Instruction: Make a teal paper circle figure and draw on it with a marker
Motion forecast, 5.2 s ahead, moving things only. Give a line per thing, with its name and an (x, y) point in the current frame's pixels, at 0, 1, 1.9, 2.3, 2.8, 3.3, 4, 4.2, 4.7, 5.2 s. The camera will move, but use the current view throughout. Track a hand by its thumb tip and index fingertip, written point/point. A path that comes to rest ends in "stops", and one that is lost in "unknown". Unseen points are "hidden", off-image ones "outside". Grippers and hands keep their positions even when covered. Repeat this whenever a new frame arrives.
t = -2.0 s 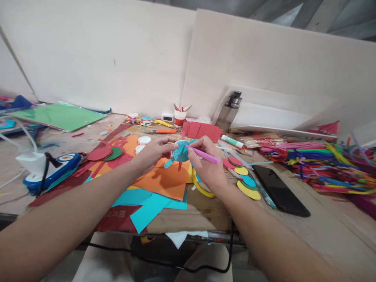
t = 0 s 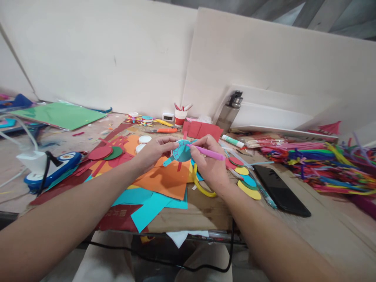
right hand: (191, 146)/(195, 150) (191, 145)/(195, 148) (191, 142)/(194, 138) (192, 143)/(191, 142) (185, 147)/(189, 147) stops

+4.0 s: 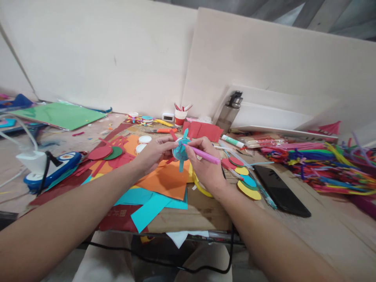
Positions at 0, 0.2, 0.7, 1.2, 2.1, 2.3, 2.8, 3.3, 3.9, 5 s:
pink marker: (204, 155) (204, 154) (205, 154) (206, 154) (207, 154) (207, 154) (208, 153) (209, 153) (209, 152) (212, 150)
right hand: (186, 147)/(189, 149) (186, 147)/(189, 149) (187, 146)/(190, 149) (187, 146)/(190, 148) (188, 145)/(191, 148) (188, 145)/(191, 148) (189, 144)/(192, 147) (189, 144)/(192, 146) (190, 143)/(192, 146) (193, 141)/(193, 145)

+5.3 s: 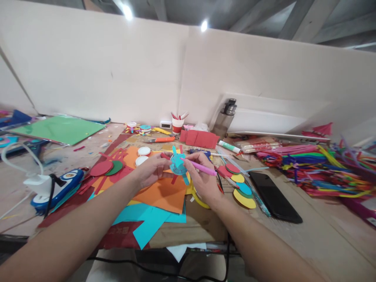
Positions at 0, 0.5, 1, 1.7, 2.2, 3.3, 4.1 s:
pink marker: (201, 168) (200, 168) (196, 174) (195, 173) (196, 173) stops
left hand: (175, 163)/(175, 156) (175, 161)/(177, 162) (176, 158)/(177, 160) (178, 161)/(179, 161) stops
right hand: (185, 160)/(186, 162) (184, 161)/(185, 162) (181, 165)/(181, 166) (180, 166)/(180, 167) (181, 165)/(181, 167) stops

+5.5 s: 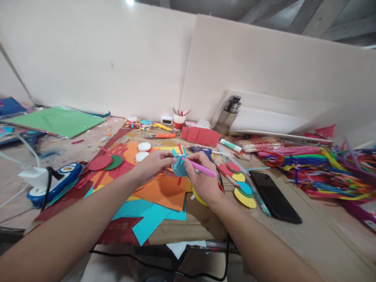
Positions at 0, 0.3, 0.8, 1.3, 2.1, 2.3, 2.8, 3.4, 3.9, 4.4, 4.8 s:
teal paper circle figure: (180, 165) (180, 165) (179, 162) (180, 163) (180, 163) (180, 163) (180, 164) (181, 165) (180, 165) (180, 164) (179, 157)
pink marker: (201, 168) (201, 168) (201, 168) (199, 170) (199, 169) (199, 170) (200, 168) (201, 167) (201, 167) (204, 167) (207, 163)
left hand: (181, 161)/(182, 161) (180, 161)/(182, 160) (180, 158)/(179, 157) (182, 161)/(181, 158) (180, 162)/(180, 158) (181, 162)/(181, 158) (181, 163)/(181, 159) (180, 163)/(181, 159) (181, 164)/(180, 159) (179, 163)/(179, 158) (173, 157)/(172, 153)
right hand: (186, 160)/(187, 162) (185, 160)/(187, 163) (185, 161)/(186, 161) (184, 161)/(184, 162) (184, 161)/(184, 163) (185, 161)/(185, 163) (186, 160)/(186, 163) (186, 160)/(187, 162) (186, 159)/(188, 161) (188, 159)/(189, 160) (193, 154)/(192, 154)

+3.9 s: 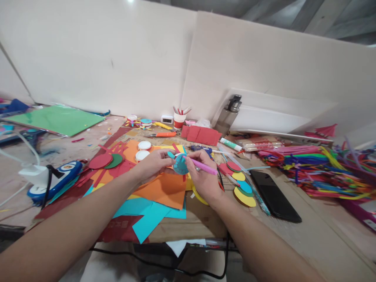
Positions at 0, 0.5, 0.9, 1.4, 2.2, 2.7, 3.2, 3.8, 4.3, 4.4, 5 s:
teal paper circle figure: (180, 164) (180, 162) (179, 156) (179, 155) (178, 157) (178, 158) stops
left hand: (181, 162)/(181, 158) (180, 162)/(179, 157) (174, 156)/(172, 151) (177, 159)/(176, 152) (176, 152)/(176, 152) (175, 154)/(176, 153) (178, 157)/(176, 156) stops
right hand: (186, 158)/(188, 160) (188, 158)/(190, 159) (193, 153)/(192, 153) (185, 159)/(185, 156) (182, 160)/(182, 158) (184, 159)/(186, 158) (181, 161)/(182, 163) stops

